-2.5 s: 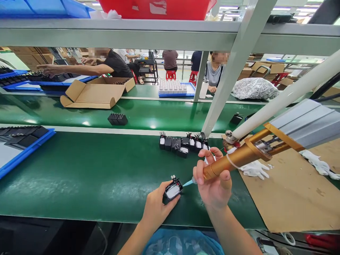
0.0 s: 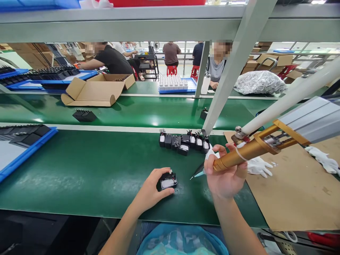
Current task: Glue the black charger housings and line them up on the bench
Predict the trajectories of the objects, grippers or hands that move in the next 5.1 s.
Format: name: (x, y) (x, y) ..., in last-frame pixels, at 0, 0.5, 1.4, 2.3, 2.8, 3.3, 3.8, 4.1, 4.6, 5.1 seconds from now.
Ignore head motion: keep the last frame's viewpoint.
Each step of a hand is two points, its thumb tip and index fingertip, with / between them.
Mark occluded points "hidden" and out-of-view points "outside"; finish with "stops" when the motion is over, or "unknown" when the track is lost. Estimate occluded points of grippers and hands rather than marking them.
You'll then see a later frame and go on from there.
gold glue dispenser gun: (254, 148) (256, 149) (255, 148) (255, 149) (254, 148) (254, 149) (251, 148) (251, 149) (252, 147) (244, 146)
black charger housing: (168, 183) (170, 182) (166, 182) (156, 174) (135, 152) (132, 151) (130, 150) stops
black charger housing: (204, 113) (204, 113) (204, 113) (204, 113) (204, 113) (204, 113) (154, 100) (165, 140) (168, 183) (169, 181)
left hand: (172, 185)/(172, 170) (173, 181)/(177, 176) (161, 166)/(170, 168) (150, 161)/(157, 161) (140, 150)/(137, 145) (149, 123)/(141, 112) (156, 109)/(151, 103) (163, 152)/(164, 136) (172, 195)/(174, 165) (173, 187)/(170, 174)
right hand: (245, 159)/(227, 146) (246, 161)/(229, 147) (247, 160)/(232, 146) (249, 161)/(234, 148) (248, 160)/(232, 147) (248, 161)/(233, 148) (242, 159)/(230, 147) (241, 161)/(231, 149) (239, 161)/(230, 148) (232, 161)/(212, 145)

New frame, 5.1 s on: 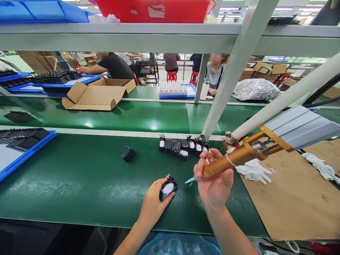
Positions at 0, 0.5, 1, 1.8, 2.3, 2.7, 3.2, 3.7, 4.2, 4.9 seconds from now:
gold glue dispenser gun: (242, 154) (242, 158) (240, 160) (236, 159) (243, 154) (242, 157) (243, 156) (243, 156) (242, 157) (245, 156)
black charger housing: (168, 188) (174, 193) (172, 192) (178, 190) (169, 187) (176, 185) (177, 187) (180, 185) (165, 185) (151, 176)
left hand: (172, 195)/(169, 180) (179, 197)/(179, 184) (175, 194)/(176, 182) (182, 193)/(181, 181) (174, 189)/(173, 172) (174, 184)/(179, 174) (176, 186)/(182, 177) (178, 187)/(181, 180) (158, 171)/(167, 171) (146, 160)/(154, 158)
right hand: (231, 168)/(211, 152) (230, 174)/(210, 160) (232, 175)/(209, 156) (232, 177)/(204, 157) (240, 168)/(217, 151) (240, 169)/(219, 153) (238, 169)/(220, 153) (237, 169)/(221, 154) (238, 168)/(222, 153) (238, 169)/(223, 152)

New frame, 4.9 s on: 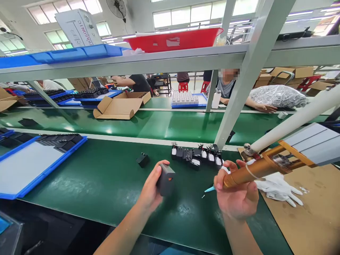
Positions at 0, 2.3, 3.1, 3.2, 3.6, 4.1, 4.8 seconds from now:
gold glue dispenser gun: (261, 168) (261, 158) (259, 165) (260, 165) (259, 166) (254, 168) (254, 168)
black charger housing: (166, 180) hidden (145, 162) stops
black charger housing: (231, 136) (194, 133) (180, 195) (181, 196) (182, 196) (182, 195) (185, 200)
left hand: (160, 166)/(167, 164) (201, 130)/(200, 127) (178, 207)/(197, 189) (180, 210)/(196, 187) (177, 194)/(178, 181) (185, 202)/(183, 187) (191, 205)/(191, 191)
right hand: (254, 181)/(237, 162) (242, 157)/(236, 147) (253, 178)/(239, 165) (253, 178)/(238, 164) (252, 180)/(238, 164) (247, 180)/(227, 162) (248, 184)/(223, 168)

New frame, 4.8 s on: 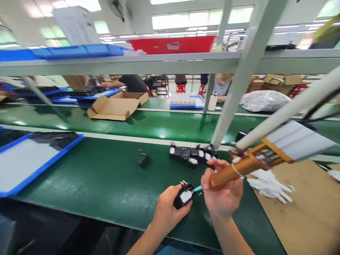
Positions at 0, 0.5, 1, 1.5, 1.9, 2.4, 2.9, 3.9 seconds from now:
gold glue dispenser gun: (249, 164) (239, 162) (230, 161) (236, 161) (237, 160) (244, 159) stops
black charger housing: (184, 197) (185, 192) (183, 187) (187, 189) (184, 187) (179, 184) (181, 185) (179, 190)
left hand: (190, 201)/(190, 188) (195, 201)/(188, 186) (191, 195)/(187, 181) (191, 193)/(192, 182) (186, 192)/(186, 180) (181, 182)/(184, 176) (179, 190)/(186, 178) (181, 195)/(183, 186)

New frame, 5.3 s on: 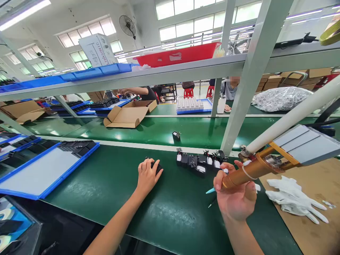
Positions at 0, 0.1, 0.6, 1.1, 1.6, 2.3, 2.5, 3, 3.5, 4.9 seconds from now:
gold glue dispenser gun: (256, 169) (256, 167) (255, 168) (254, 171) (254, 171) (257, 169) (256, 168) (257, 168) (255, 171) (246, 175)
black charger housing: (156, 167) (154, 157) stops
black charger housing: (176, 136) (176, 136) (176, 136) (176, 136) (164, 125) (177, 196) (181, 195) (182, 198) (185, 203) (196, 203)
left hand: (161, 168)/(159, 160) (160, 168)/(156, 155) (155, 154)/(146, 145) (163, 134)/(162, 130) (162, 135)/(159, 132) (181, 203)/(178, 185) (191, 202)/(185, 185) (176, 187)/(175, 178) (187, 210)/(186, 196) (200, 208)/(198, 195)
right hand: (252, 180)/(235, 165) (252, 180)/(234, 166) (253, 180)/(236, 164) (255, 180)/(236, 165) (255, 180)/(235, 164) (253, 181)/(236, 164) (253, 182)/(236, 164) (252, 181)/(236, 165) (251, 185)/(231, 165) (239, 190)/(219, 169)

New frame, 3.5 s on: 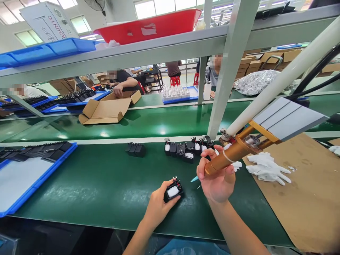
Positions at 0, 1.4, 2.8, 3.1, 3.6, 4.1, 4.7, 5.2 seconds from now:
gold glue dispenser gun: (236, 150) (228, 155) (241, 148) (241, 149) (243, 148) (242, 147) (243, 146) (240, 147)
black charger housing: (173, 191) (183, 189) (182, 183) (180, 186) (181, 184) (174, 186) (172, 190) (147, 148)
left hand: (177, 195)/(176, 183) (189, 192)/(186, 180) (179, 189)/(187, 176) (182, 189)/(184, 184) (183, 192)/(186, 180) (169, 174)/(177, 170) (165, 179)/(175, 172) (154, 146)/(153, 143)
right hand: (232, 164)/(215, 148) (222, 171)/(203, 154) (240, 159)/(224, 154) (239, 160)/(224, 151) (240, 160)/(223, 154) (239, 159)/(224, 148) (240, 159)/(224, 146) (239, 159)/(224, 151)

